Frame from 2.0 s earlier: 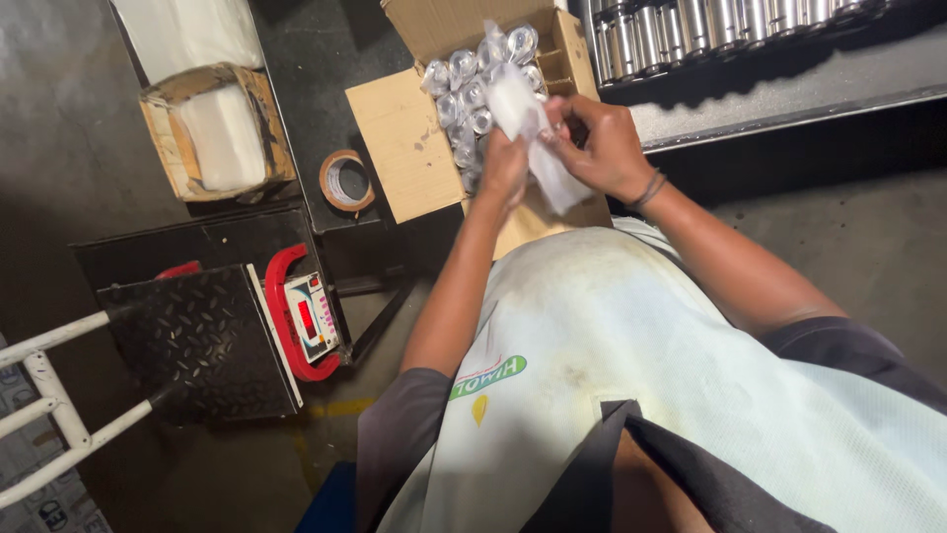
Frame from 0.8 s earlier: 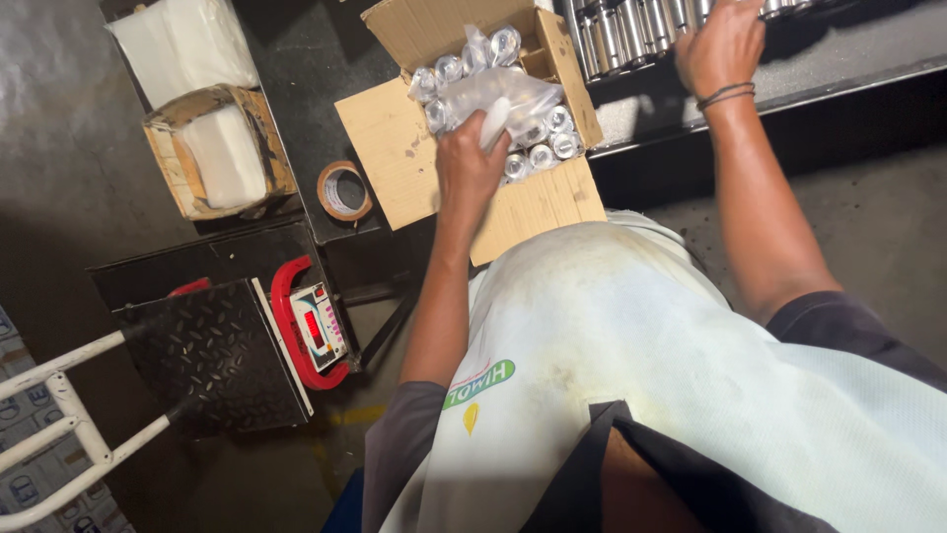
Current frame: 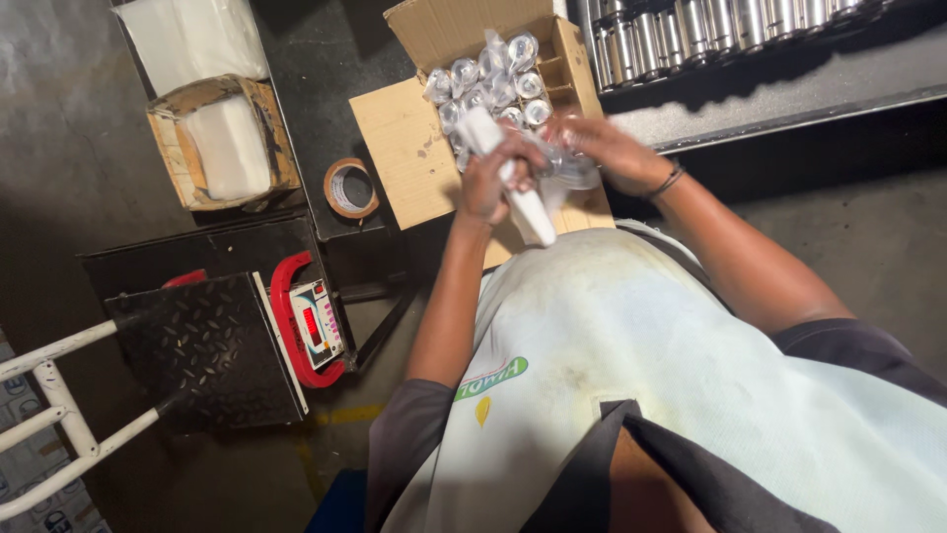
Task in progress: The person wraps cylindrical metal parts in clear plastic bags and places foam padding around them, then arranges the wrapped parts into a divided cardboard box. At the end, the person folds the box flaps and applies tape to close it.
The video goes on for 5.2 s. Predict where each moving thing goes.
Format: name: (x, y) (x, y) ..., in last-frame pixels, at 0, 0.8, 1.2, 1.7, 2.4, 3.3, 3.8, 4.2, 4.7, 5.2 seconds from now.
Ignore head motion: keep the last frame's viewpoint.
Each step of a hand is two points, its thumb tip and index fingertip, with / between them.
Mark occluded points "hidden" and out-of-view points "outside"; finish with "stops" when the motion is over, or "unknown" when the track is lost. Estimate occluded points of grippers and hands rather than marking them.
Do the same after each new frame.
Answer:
folded bundle of white plastic bags: (507, 175) (494, 182) (485, 176) (492, 164) (515, 128) (511, 129) (502, 157) (499, 184) (504, 161) (525, 161)
shiny metal cylinder: (562, 151) (568, 92) (571, 64) (573, 46) (565, 95) stops
shiny metal cylinder: hidden hidden hidden hidden hidden (652, 127) (564, 161) (566, 65) (557, 67) (557, 67)
clear plastic bag: (562, 160) (555, 93) (571, 67) (574, 52) (565, 95) stops
clear plastic bag: hidden hidden hidden hidden (541, 163) (540, 94) (555, 155) (565, 65) (557, 67) (557, 67)
left hand: (516, 140)/(520, 131) (494, 134)/(496, 147) (481, 131)/(482, 134) (494, 138)/(505, 126) (553, 122)/(545, 120) (531, 119)/(523, 118) (512, 119)/(521, 123) (506, 138)/(509, 144) (498, 136)/(506, 120) (532, 111)/(533, 114)
right hand: (563, 144)/(544, 143) (550, 61)/(557, 52) (550, 68)/(546, 35) (578, 46)/(565, 16) (546, 139)/(536, 93) (688, 126)/(665, 147) (560, 137)/(548, 130) (552, 84)/(541, 52) (521, 122)/(528, 115) (554, 121)/(558, 127)

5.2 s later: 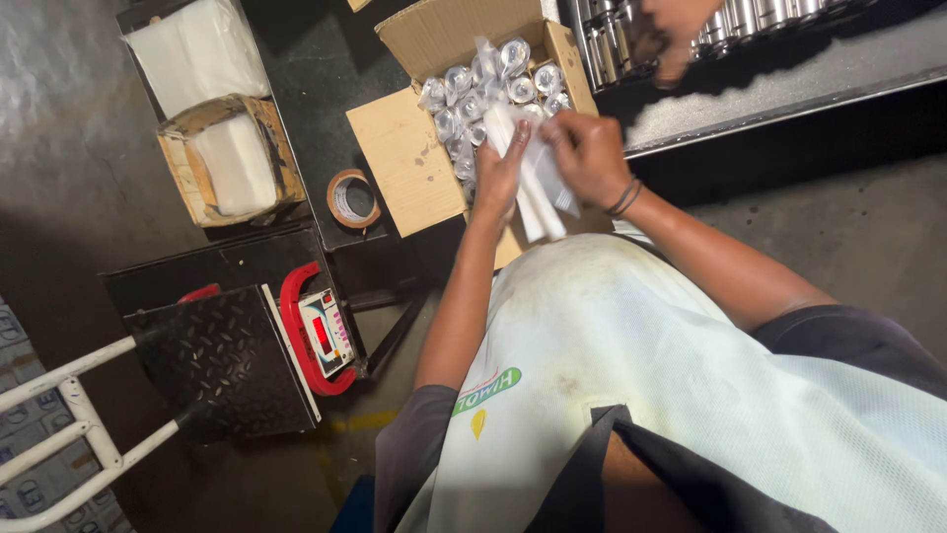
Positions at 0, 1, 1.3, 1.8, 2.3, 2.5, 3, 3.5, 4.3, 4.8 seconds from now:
folded bundle of white plastic bags: (521, 172) (488, 134) (501, 130) (457, 209) (452, 248) (463, 236) (389, 227) (458, 213) (456, 240) (480, 230)
white printed cardboard box with dividers: (500, 118) (500, 118) (500, 118) (500, 118) (467, 135) (483, 136) (473, 191) (484, 184) (486, 161) (482, 190)
brown packing tape roll: (354, 198) (354, 198) (354, 198) (354, 198) (354, 198) (354, 198) (354, 198) (354, 198) (367, 195) (506, 156)
shiny metal cylinder: hidden hidden (550, 118) (585, 94) hidden hidden hidden hidden hidden hidden
clear plastic bag: (550, 170) (506, 114) (512, 103) (542, 81) hidden hidden hidden hidden hidden hidden
left hand: (524, 122)/(527, 125) (503, 126)/(493, 138) (522, 124)/(521, 122) (470, 167)/(475, 176) (469, 240)/(457, 224) (470, 197)/(473, 205) (440, 210)/(352, 174) (476, 199)/(468, 154) (515, 208)/(491, 182) (522, 208)/(495, 187)

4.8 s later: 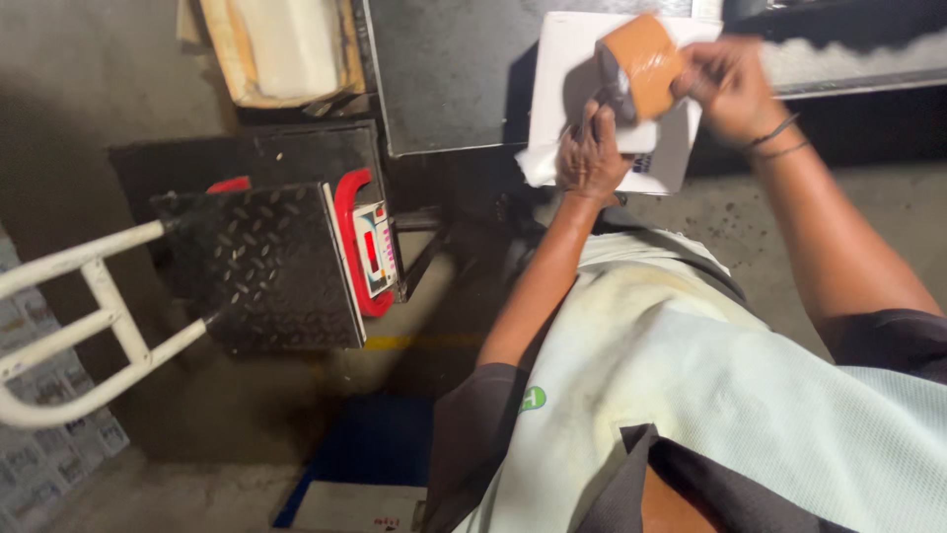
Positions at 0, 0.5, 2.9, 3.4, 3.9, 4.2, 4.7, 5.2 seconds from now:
folded bundle of white plastic bags: (580, 154) (582, 152) (574, 155) (587, 194) (543, 243) (563, 230) (494, 262) (530, 205)
white printed cardboard box with dividers: (618, 104) (612, 102) (616, 102) (617, 110) (617, 117) (619, 131) (619, 131) (636, 96)
brown packing tape roll: (639, 68) (635, 75) hidden hidden hidden hidden hidden (425, 98)
left hand: (635, 135)/(614, 105) (622, 135)/(616, 121) (655, 117)/(599, 100) (646, 208)/(606, 193) (608, 178)/(570, 175) (609, 204)/(597, 209) (514, 252)/(504, 242) (529, 172)/(532, 174)
right hand: (662, 70)/(660, 64) (663, 122)/(663, 88) (575, 39)/(586, 27) unknown

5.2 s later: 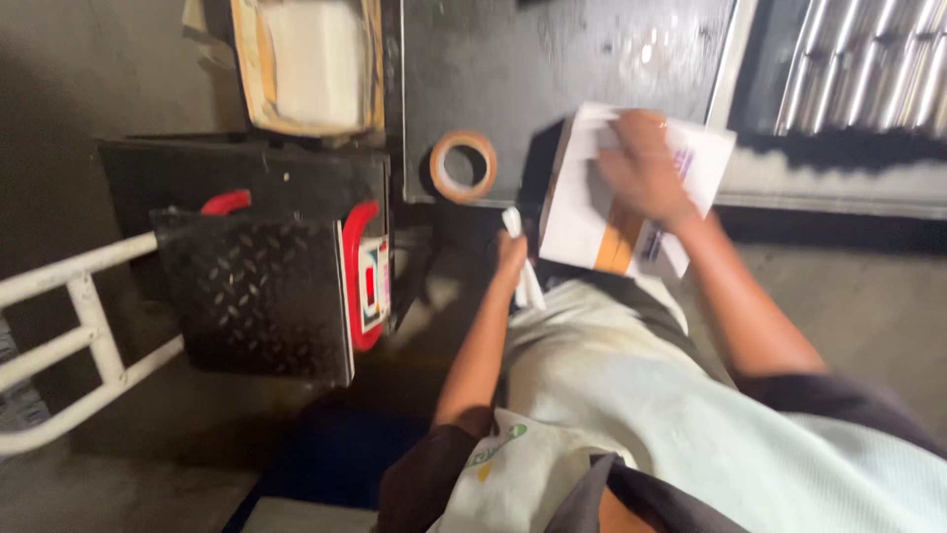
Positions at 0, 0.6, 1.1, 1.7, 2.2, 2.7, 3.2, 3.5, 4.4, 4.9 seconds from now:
folded bundle of white plastic bags: (521, 258) (415, 307) (335, 344) (254, 346) (400, 296) (764, 401) (848, 415) (803, 443) (692, 511) (534, 478)
white printed cardboard box with dividers: (636, 190) (548, 186) (283, 277) (256, 284) (337, 291) (716, 476) outside outside outside hidden
left hand: (524, 227)/(525, 228) (509, 291)/(511, 286) (345, 333)/(335, 336) (246, 335)/(256, 322) (403, 283)/(383, 288) (745, 417)/(726, 400) (835, 433)/(819, 423) (854, 492)/(841, 480) (717, 506)/(708, 489) (562, 459)/(554, 458)
right hand: (595, 149)/(605, 108) (536, 58)/(524, 78) (199, 193)/(224, 186) (167, 178)/(180, 186) (231, 260)/(244, 262) (668, 509)/(676, 503) outside/(877, 522) (854, 526)/(857, 516) (762, 530)/(762, 527) (731, 495)/(726, 486)

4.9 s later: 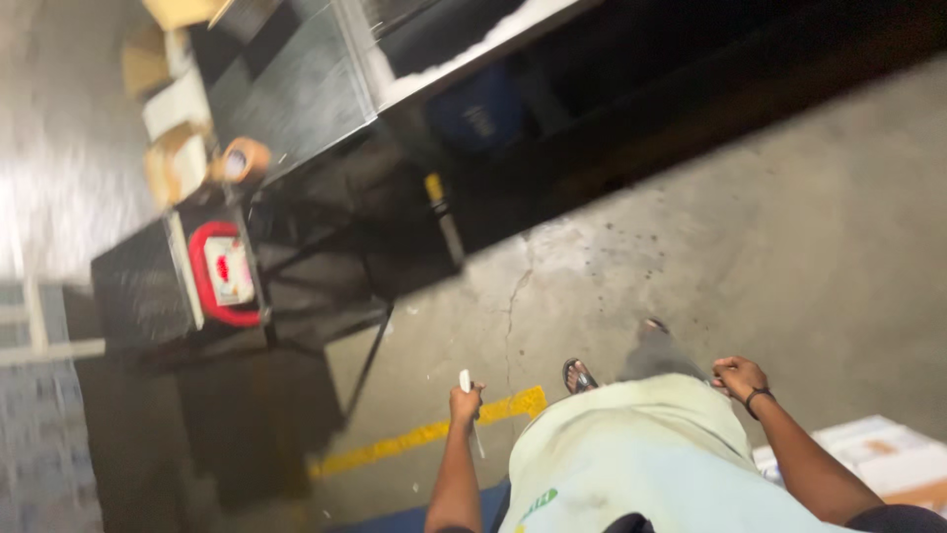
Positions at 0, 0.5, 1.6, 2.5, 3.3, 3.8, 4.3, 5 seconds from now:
folded bundle of white plastic bags: (469, 403) (439, 360) (305, 152) (308, 138) (297, 81) (293, 62) (336, 91) (325, 113)
shiny metal cylinder: hidden hidden hidden hidden hidden outside (324, 54) hidden
clear plastic bag: hidden hidden hidden hidden (314, 75) (312, 54) (333, 65) hidden
left hand: (489, 372)/(487, 379) (434, 321)/(437, 327) (323, 125)/(309, 120) (298, 111)/(312, 110) (308, 77)/(307, 81) (299, 48)/(308, 64) (337, 72)/(344, 67) (323, 101)/(334, 99)
right hand: (702, 354)/(701, 355) (536, 187)/(553, 195) (360, 104)/(368, 77) (329, 105)/(317, 107) (374, 42)/(376, 14) (419, 15)/outside (325, 48)/(332, 55) (332, 90)/(335, 79)

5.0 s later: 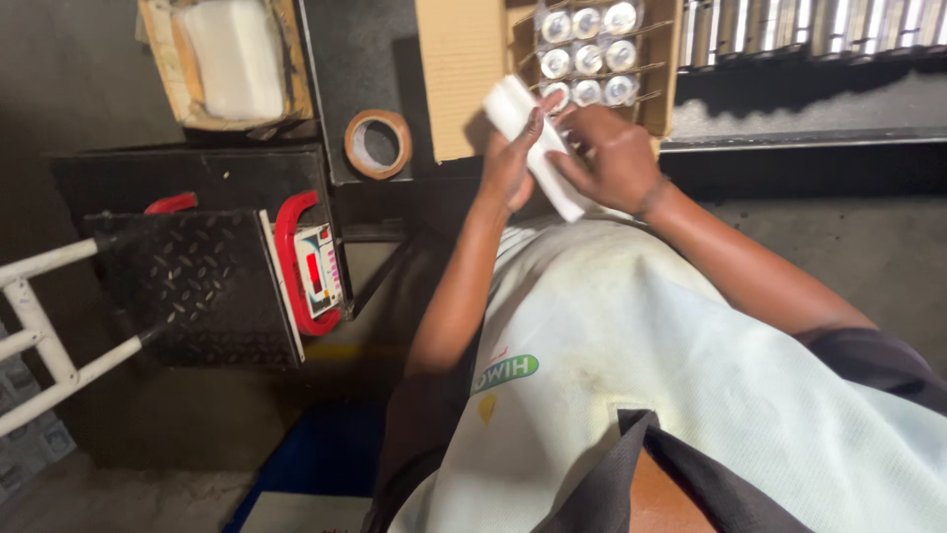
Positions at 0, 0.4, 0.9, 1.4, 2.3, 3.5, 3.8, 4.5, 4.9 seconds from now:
folded bundle of white plastic bags: (536, 148) (587, 116) (570, 98) (520, 143) (537, 149) (558, 96) (579, 127) (490, 174) (508, 150)
shiny metal cylinder: hidden hidden (730, 13) (572, 120) hidden hidden hidden hidden hidden
shiny metal cylinder: hidden hidden hidden hidden hidden (700, 55) (566, 104) (513, 76) hidden
clear plastic bag: hidden (601, 140) (612, 95) (574, 133) hidden hidden hidden hidden hidden
clear plastic bag: hidden hidden hidden hidden (555, 91) (580, 87) (547, 111) (518, 94) hidden
left hand: (537, 124)/(539, 105) (589, 119)/(584, 105) (586, 102)/(566, 107) (530, 107)/(539, 96) (525, 114)/(536, 102) (579, 92)/(566, 98) (566, 107)/(569, 109) (485, 140)/(496, 135) (508, 115)/(515, 102)
right hand: (572, 137)/(586, 122) (605, 142)/(612, 95) (712, 36)/(726, 61) (584, 118)/(569, 109) (568, 87)/(570, 92) (718, 70)/(706, 90) (590, 119)/(590, 91) (516, 94)/(510, 64) (552, 98)/(553, 101)

